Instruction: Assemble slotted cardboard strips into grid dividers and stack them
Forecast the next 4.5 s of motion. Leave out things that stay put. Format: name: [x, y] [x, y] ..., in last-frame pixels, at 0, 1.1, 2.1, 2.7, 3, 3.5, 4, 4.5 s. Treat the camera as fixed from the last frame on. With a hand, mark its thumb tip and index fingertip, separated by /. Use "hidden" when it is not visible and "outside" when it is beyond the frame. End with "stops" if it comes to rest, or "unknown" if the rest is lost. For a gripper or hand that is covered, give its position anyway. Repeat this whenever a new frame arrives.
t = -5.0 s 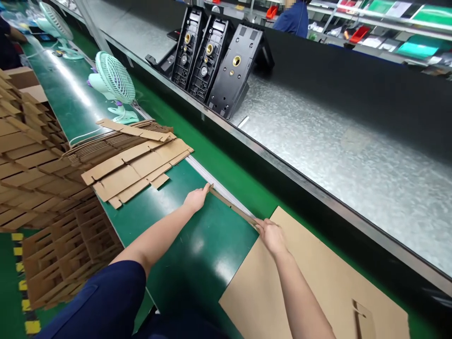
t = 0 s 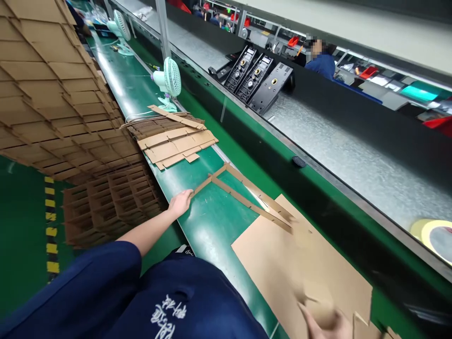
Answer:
short slotted cardboard strip: [208, 181] [205, 177] hidden [200, 189] [196, 188] [192, 188] [194, 187] [195, 186]
long slotted cardboard strip: [314, 282] [247, 224] [240, 215] stops
long slotted cardboard strip: hidden hidden [375, 335] [290, 264] [253, 233] [203, 245] [217, 239] [220, 235]
right hand: [289, 286]/[306, 285] [244, 228]/[243, 215] outside unknown

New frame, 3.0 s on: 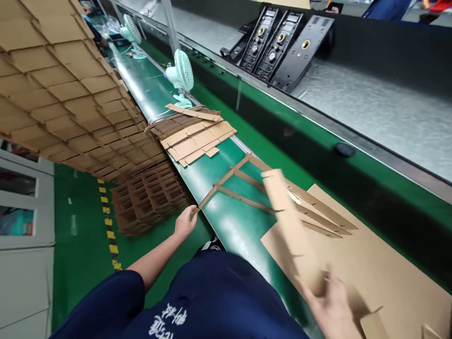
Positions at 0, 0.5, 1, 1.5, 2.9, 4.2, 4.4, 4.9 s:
long slotted cardboard strip: [300, 193] [300, 193] [300, 193] [300, 193] [287, 194] [282, 208] [286, 195] [284, 190]
long slotted cardboard strip: [300, 209] [300, 209] [300, 209] [300, 209] [300, 209] [300, 209] [300, 209] [277, 203]
long slotted cardboard strip: [272, 210] [272, 210] [272, 210] [272, 210] [272, 210] [272, 210] [272, 210] [264, 217]
long slotted cardboard strip: [293, 235] [237, 248] [250, 241] [253, 235] [269, 225] stops
left hand: [195, 214]/[196, 208] [195, 214]/[190, 202] [195, 213]/[198, 202] [195, 213]/[198, 202] [201, 205]/[199, 200] [220, 184]/[218, 174] [220, 183]/[217, 174] [254, 221]/[254, 216]
right hand: [303, 282]/[333, 266] [262, 261]/[264, 244] [274, 253]/[265, 239] [273, 248]/[264, 237] [316, 239]/[326, 228] [311, 245]/[305, 236] [330, 231]/[326, 226] [313, 240]/[309, 236]

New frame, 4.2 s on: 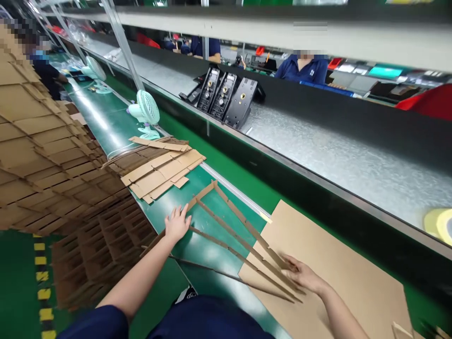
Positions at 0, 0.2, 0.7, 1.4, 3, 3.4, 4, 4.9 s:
short slotted cardboard strip: [188, 206] [188, 206] [184, 219] stops
long slotted cardboard strip: [253, 231] [256, 215] [250, 212] stops
long slotted cardboard strip: [247, 246] [247, 246] [242, 228] [237, 231] stops
long slotted cardboard strip: [240, 256] [240, 256] [227, 249] [225, 259] [218, 260] stops
long slotted cardboard strip: [230, 276] [230, 276] [230, 276] [228, 295] [243, 323] [243, 323] [243, 323] [176, 279]
short slotted cardboard strip: hidden hidden hidden hidden [167, 175] [166, 171] [283, 270] [334, 322]
left hand: [188, 217]/[186, 206] [189, 216]/[186, 205] [228, 252]/[227, 246] [244, 274]/[239, 273] [228, 218]/[232, 214] [158, 183]/[156, 176] [209, 288]/[224, 277] outside
right hand: [283, 267]/[278, 256] [298, 245]/[295, 240] [285, 258]/[282, 255] outside unknown

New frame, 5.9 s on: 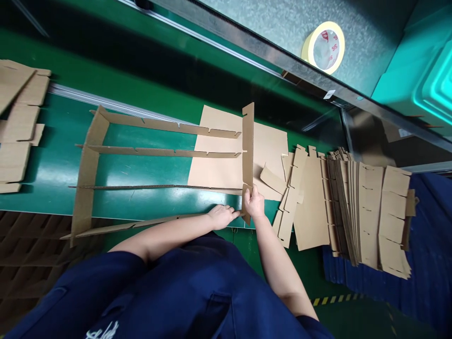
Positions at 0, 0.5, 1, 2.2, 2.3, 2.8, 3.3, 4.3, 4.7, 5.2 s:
long slotted cardboard strip: [162, 153] [162, 153] [162, 153] [162, 153] [162, 153] [165, 153] [166, 155] [160, 156] [157, 151] [147, 146]
long slotted cardboard strip: [157, 186] [157, 186] [157, 186] [161, 186] [159, 185] [140, 178] stops
long slotted cardboard strip: [148, 222] [149, 221] [155, 218] [184, 224] stops
short slotted cardboard strip: [248, 160] [247, 159] [242, 166] [240, 171] [241, 171] [240, 172] [240, 173] [241, 179] stops
left hand: [230, 217]/[242, 213] [230, 218]/[243, 213] [238, 222]/[241, 216] [233, 190]/[233, 189] [236, 188]/[233, 186] [229, 154]/[233, 154] [229, 158]/[235, 158] [222, 130]/[230, 130] [233, 158]/[235, 154] [232, 138]/[237, 136]
right hand: [247, 190]/[248, 187] [246, 189]/[247, 185] [243, 190]/[244, 186] [240, 193]/[245, 185] [240, 190]/[247, 183] [241, 158]/[243, 162] [239, 159]/[241, 163] stops

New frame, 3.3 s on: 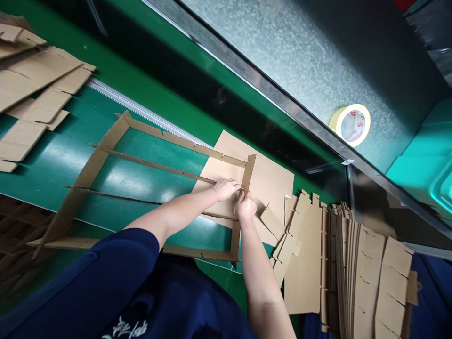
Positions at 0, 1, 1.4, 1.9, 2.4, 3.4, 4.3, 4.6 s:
long slotted cardboard strip: [173, 170] [167, 169] [167, 166] [160, 168] stops
short slotted cardboard strip: [240, 207] [240, 214] [240, 214] [240, 214] [239, 215] [237, 199] [222, 208] [222, 208]
short slotted cardboard strip: hidden hidden hidden hidden hidden [34, 108] [137, 209] [235, 214]
left hand: [234, 190]/[239, 191] [234, 160]/[241, 161] [238, 190]/[241, 187] [242, 172]/[248, 170] [238, 163]/[251, 160] [34, 150]/[2, 138] [35, 199]/[30, 200] [162, 248]/[179, 212]
right hand: [243, 193]/[244, 196] [244, 194]/[246, 195] [244, 194]/[245, 196] [242, 193]/[243, 196] [241, 194]/[243, 196] [231, 203]/[239, 193] [211, 232]/[223, 235] [225, 246]/[225, 253]

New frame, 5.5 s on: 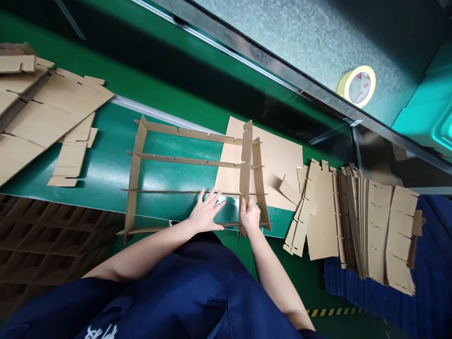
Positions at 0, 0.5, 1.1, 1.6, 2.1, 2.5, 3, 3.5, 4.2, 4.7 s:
short slotted cardboard strip: [245, 177] [241, 178] [240, 181] [239, 181] [237, 183] [237, 183] [237, 183] [236, 185] [232, 187] [232, 187]
right hand: [244, 199]/[243, 204] [242, 200]/[241, 206] [240, 199]/[240, 203] [243, 189]/[245, 190] [237, 169]/[238, 171] [237, 164]/[240, 163] [238, 137]/[240, 137] [232, 141]/[239, 134] [241, 159]/[246, 150] [237, 186]/[240, 177]

